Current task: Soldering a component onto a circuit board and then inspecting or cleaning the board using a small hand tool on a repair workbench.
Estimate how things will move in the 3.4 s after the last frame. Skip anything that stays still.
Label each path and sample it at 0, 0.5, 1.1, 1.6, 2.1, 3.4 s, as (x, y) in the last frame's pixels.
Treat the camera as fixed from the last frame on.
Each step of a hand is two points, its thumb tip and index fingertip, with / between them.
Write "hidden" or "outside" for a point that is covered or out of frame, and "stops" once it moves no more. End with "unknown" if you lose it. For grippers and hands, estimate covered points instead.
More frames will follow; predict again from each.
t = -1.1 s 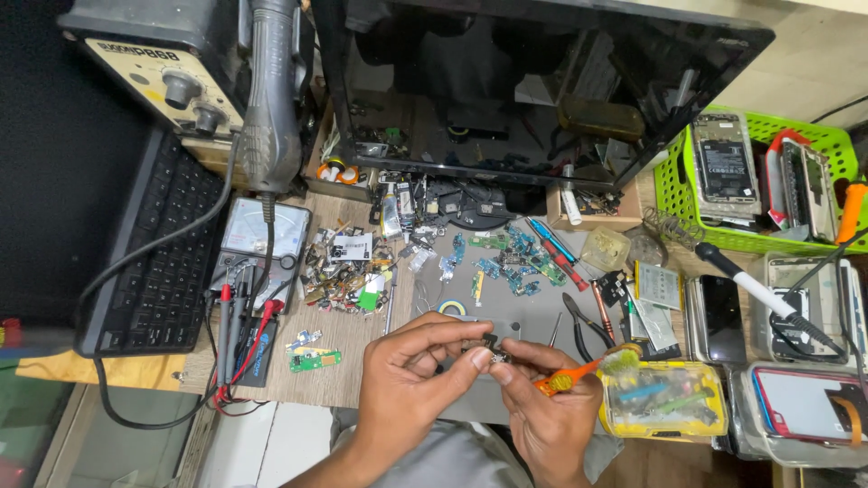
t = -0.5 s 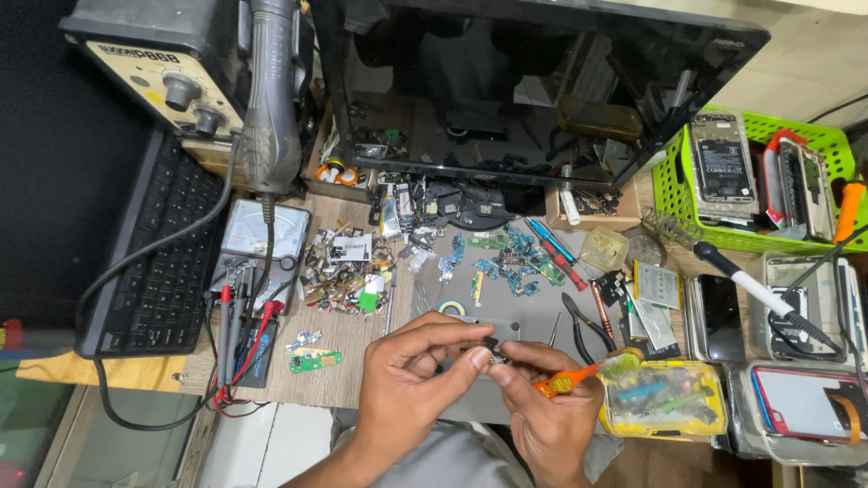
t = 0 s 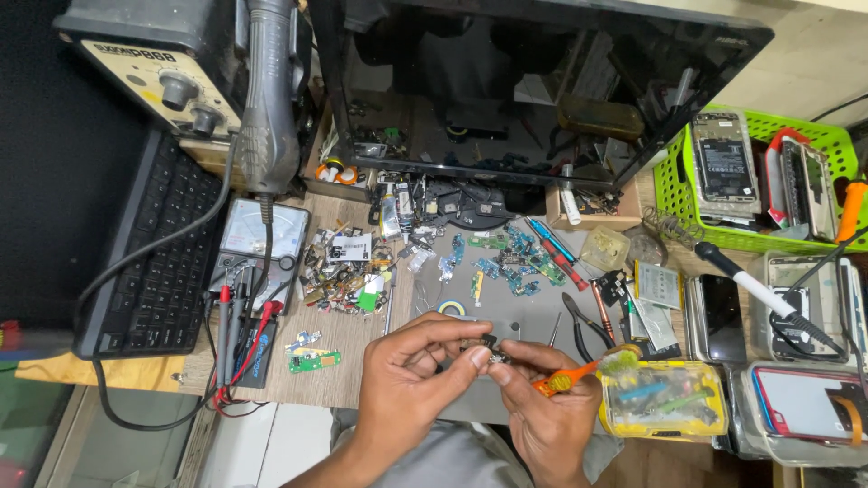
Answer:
orange toothbrush: (574, 374) (572, 370) (567, 364) (556, 337) (549, 343) (556, 336)
left hand: (484, 354)/(488, 327) (483, 350)/(486, 325) (479, 345)/(483, 346) (476, 330)/(472, 364) (481, 340)/(477, 357) (288, 354)/(293, 367)
right hand: (499, 370)/(507, 345) (504, 364)/(506, 337) (514, 357)/(503, 343) (508, 349)/(494, 345) (503, 352)/(497, 354) (542, 351)/(568, 323)

